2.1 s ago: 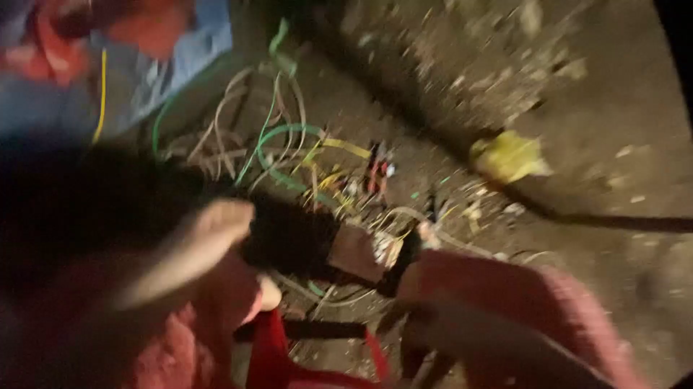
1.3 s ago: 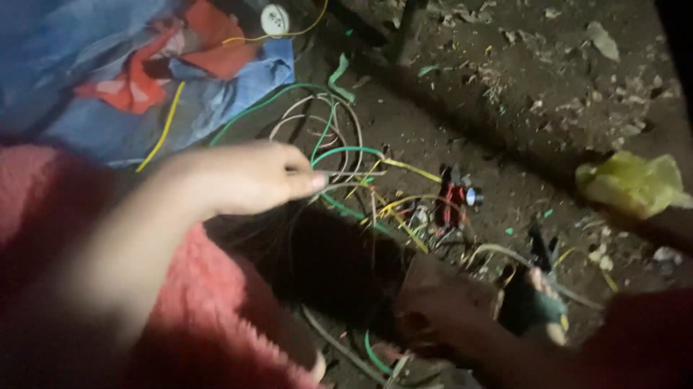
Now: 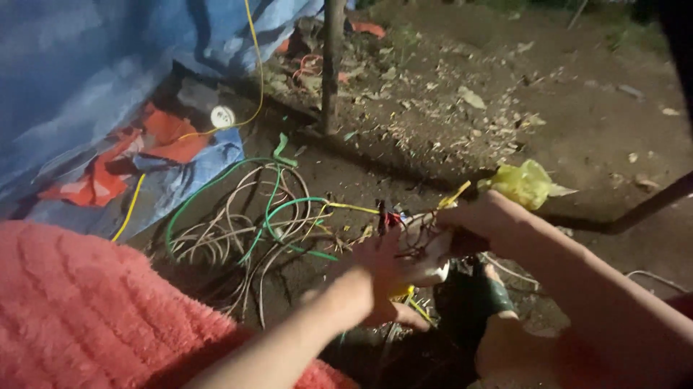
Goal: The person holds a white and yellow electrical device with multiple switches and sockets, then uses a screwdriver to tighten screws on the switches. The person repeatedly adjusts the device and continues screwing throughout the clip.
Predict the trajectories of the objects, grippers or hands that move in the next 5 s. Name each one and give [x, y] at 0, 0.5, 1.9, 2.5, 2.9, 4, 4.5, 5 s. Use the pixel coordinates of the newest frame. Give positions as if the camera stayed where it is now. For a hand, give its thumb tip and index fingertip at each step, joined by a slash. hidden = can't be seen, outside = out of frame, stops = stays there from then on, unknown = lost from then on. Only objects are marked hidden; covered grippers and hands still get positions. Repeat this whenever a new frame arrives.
white switchboard with yellow sockets: [414, 254] [351, 238] [268, 139] [268, 129] [333, 158] [368, 187] [379, 203] [366, 199]
left hand: [399, 317]/[391, 232] [350, 209]/[349, 205] [236, 133]/[276, 123] [253, 144]/[292, 117] [275, 124]/[306, 126] [313, 144]/[320, 186] [355, 182]/[350, 140] [357, 167]/[335, 129]
right hand: [444, 222]/[453, 232] [463, 202]/[447, 217] [411, 156]/[369, 177] [382, 217]/[368, 205] [456, 111]/[381, 150] [436, 157]/[394, 173] [428, 172]/[400, 186] [426, 172]/[389, 184]

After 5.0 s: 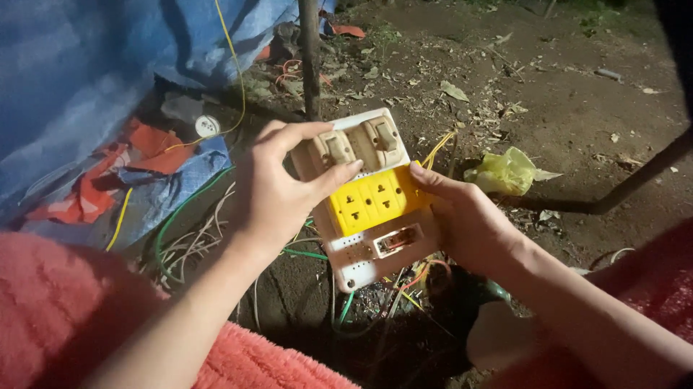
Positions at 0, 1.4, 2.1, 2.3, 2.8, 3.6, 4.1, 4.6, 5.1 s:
white switchboard with yellow sockets: [366, 199] [359, 177] [356, 196] [361, 258] [370, 294] [351, 302] [367, 320] [320, 309] [321, 174]
left hand: [354, 169]/[331, 132] [311, 126]/[351, 132] [307, 137]/[339, 134] [330, 177]/[351, 206] [365, 248]/[362, 259] [372, 275]/[342, 261] [374, 297]/[378, 301] [328, 285]/[328, 283] [322, 147]/[302, 140]
right hand: [422, 171]/[388, 183] [432, 172]/[388, 152] [415, 182]/[380, 179] [396, 219]/[378, 239] [401, 268]/[388, 295] [455, 303]/[458, 305] unknown

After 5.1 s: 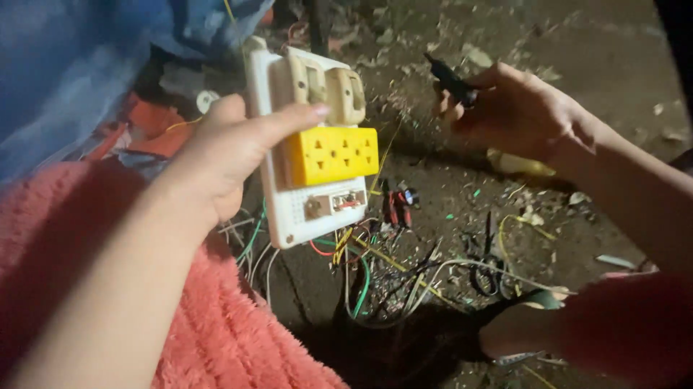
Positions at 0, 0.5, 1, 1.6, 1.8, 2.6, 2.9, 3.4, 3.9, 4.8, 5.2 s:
white switchboard with yellow sockets: [314, 146] [390, 121] [394, 135] [354, 99] [335, 89] [339, 92] [339, 103] [341, 105] [343, 94] [335, 116] [336, 117]
black screwdriver: [453, 83] [498, 166] [507, 107] [511, 114] [415, 180] [408, 143] [407, 150] [402, 152] [396, 147] [393, 157] [401, 155]
left hand: [313, 115]/[294, 108] [362, 57]/[375, 75] outside/[378, 55] [333, 83]/[330, 70] [307, 77]/[306, 61] [309, 77]/[326, 80] [322, 93]/[325, 82] [308, 98]/[328, 93] [301, 88]/[317, 74] [321, 109]/[328, 102] [321, 113]/[327, 111]
right hand: [479, 78]/[455, 80] [459, 131]/[432, 168] [486, 112]/[492, 126] [488, 147]/[496, 142] [425, 209]/[416, 180] [416, 164]/[403, 130] [421, 172]/[399, 139] [418, 173]/[392, 133] [412, 167]/[389, 127] [417, 184]/[383, 142] [408, 175]/[388, 149]

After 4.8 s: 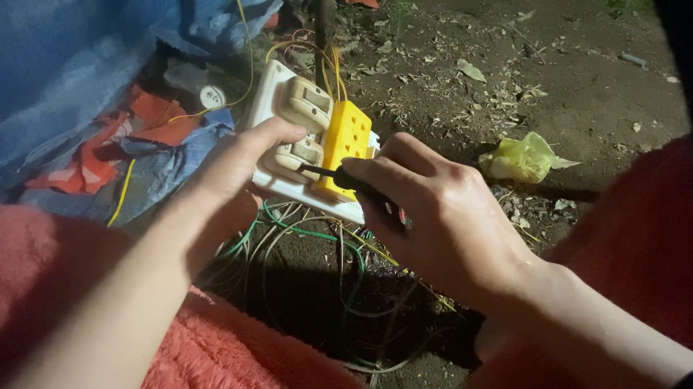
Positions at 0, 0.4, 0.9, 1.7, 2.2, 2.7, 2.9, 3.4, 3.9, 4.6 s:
white switchboard with yellow sockets: [314, 140] [314, 142] [309, 136] [313, 138] [316, 132] [332, 178] [322, 184] [308, 163] [311, 140] [308, 156]
black screwdriver: [355, 182] [363, 181] [358, 187] [360, 186] [368, 179] [379, 202] [373, 207] [361, 197] [372, 173] [353, 208]
left hand: [298, 135]/[311, 128] [297, 138]/[308, 136] [303, 142]/[309, 124] [292, 134]/[300, 118] [291, 127]/[302, 113] [324, 161]/[328, 171] [317, 159]/[321, 172] [285, 157]/[301, 158] [276, 135]/[296, 148] [292, 165]/[300, 152]
right hand: [377, 207]/[346, 168] [368, 199]/[351, 175] [374, 175]/[378, 213] [359, 210]/[346, 192] [367, 205]/[353, 178] [379, 217]/[364, 207] [379, 226]/[375, 181] [381, 201]/[358, 206] [388, 178]/[370, 173] [374, 234]/[343, 197]

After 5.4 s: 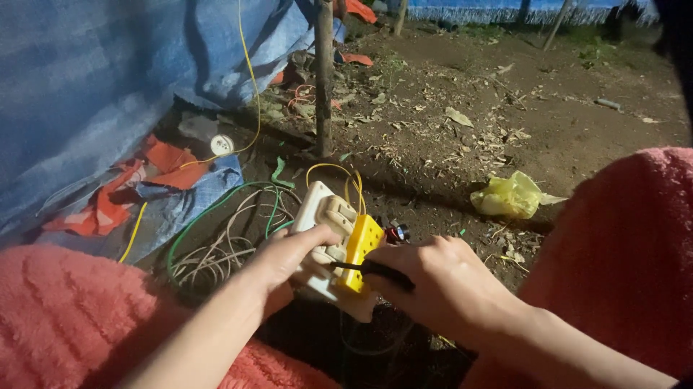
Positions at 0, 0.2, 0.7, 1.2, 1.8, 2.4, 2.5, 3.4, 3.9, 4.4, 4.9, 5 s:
white switchboard with yellow sockets: [338, 246] [336, 247] [339, 218] [335, 188] [333, 204] [334, 221] [333, 226] [339, 255] [339, 256] [338, 248] [339, 263] [342, 265]
black screwdriver: [374, 269] [375, 269] [379, 258] [406, 215] [390, 210] [388, 218] [386, 219] [394, 244] [392, 250] [396, 249] [388, 242] [389, 244]
left hand: [338, 242]/[333, 241] [337, 240]/[327, 234] [331, 213]/[338, 202] [301, 194]/[317, 181] [312, 210]/[323, 195] [317, 222]/[313, 213] [320, 222]/[313, 214] [335, 252]/[327, 234] [335, 262]/[340, 247] [339, 252]/[326, 226] [328, 245]/[325, 246] [334, 248]/[332, 244]
right hand: [384, 289]/[373, 277] [377, 281]/[370, 275] [382, 244]/[360, 267] [408, 203]/[401, 221] [389, 226]/[383, 211] [398, 235]/[387, 211] [402, 237]/[384, 205] [401, 260]/[402, 261] [390, 254]/[398, 278] [391, 245]/[396, 276] [403, 239]/[406, 246] [405, 246]/[412, 257]

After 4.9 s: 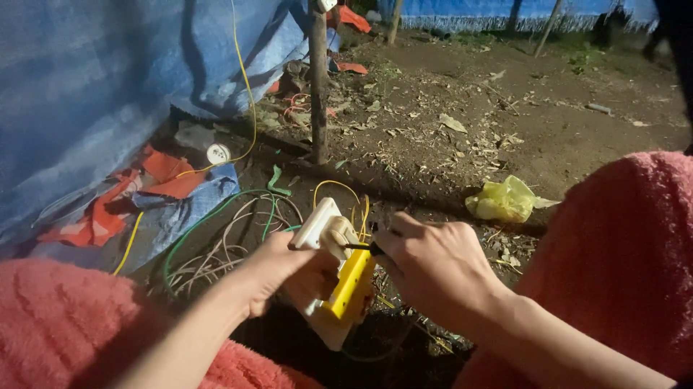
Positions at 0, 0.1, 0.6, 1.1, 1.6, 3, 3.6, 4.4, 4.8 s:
white switchboard with yellow sockets: [330, 272] [333, 274] [333, 284] [329, 256] [313, 228] [316, 260] [308, 248] [313, 205] [319, 209]
black screwdriver: [377, 249] [378, 251] [385, 269] [388, 265] [375, 267] [352, 269] [342, 272] [362, 243] [355, 240]
left hand: [319, 255]/[316, 255] [324, 257]/[322, 253] [318, 277]/[332, 272] [332, 270]/[332, 252] [307, 226]/[308, 213] [316, 249]/[300, 245] [306, 242]/[303, 233] [287, 206]/[301, 201] [291, 210]/[305, 201]
right hand: [392, 245]/[395, 252] [394, 252]/[401, 262] [391, 278]/[393, 287] [389, 247]/[392, 279] [365, 245]/[345, 284] [363, 268]/[337, 257] [341, 289]/[340, 290] [360, 239]/[343, 257] [354, 253]/[346, 258]

